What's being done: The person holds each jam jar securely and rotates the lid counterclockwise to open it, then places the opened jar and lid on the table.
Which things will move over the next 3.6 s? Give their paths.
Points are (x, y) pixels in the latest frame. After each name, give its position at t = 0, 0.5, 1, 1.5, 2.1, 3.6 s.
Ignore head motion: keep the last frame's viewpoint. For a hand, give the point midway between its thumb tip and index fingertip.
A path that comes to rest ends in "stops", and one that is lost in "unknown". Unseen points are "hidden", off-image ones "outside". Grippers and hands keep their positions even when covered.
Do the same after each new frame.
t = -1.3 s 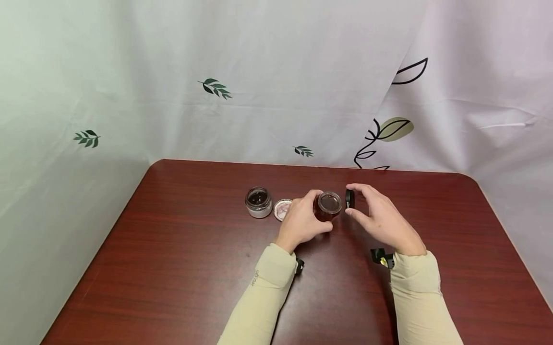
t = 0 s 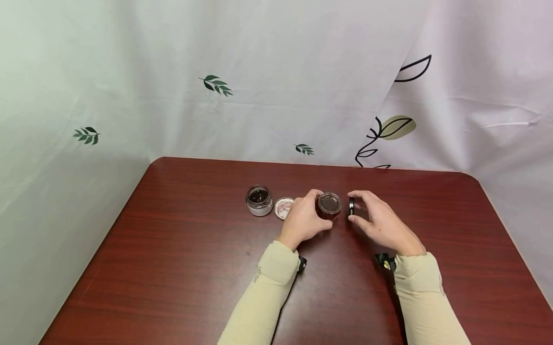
black jar lid with white lining: (352, 206) (349, 209) (347, 211) (345, 214) stops

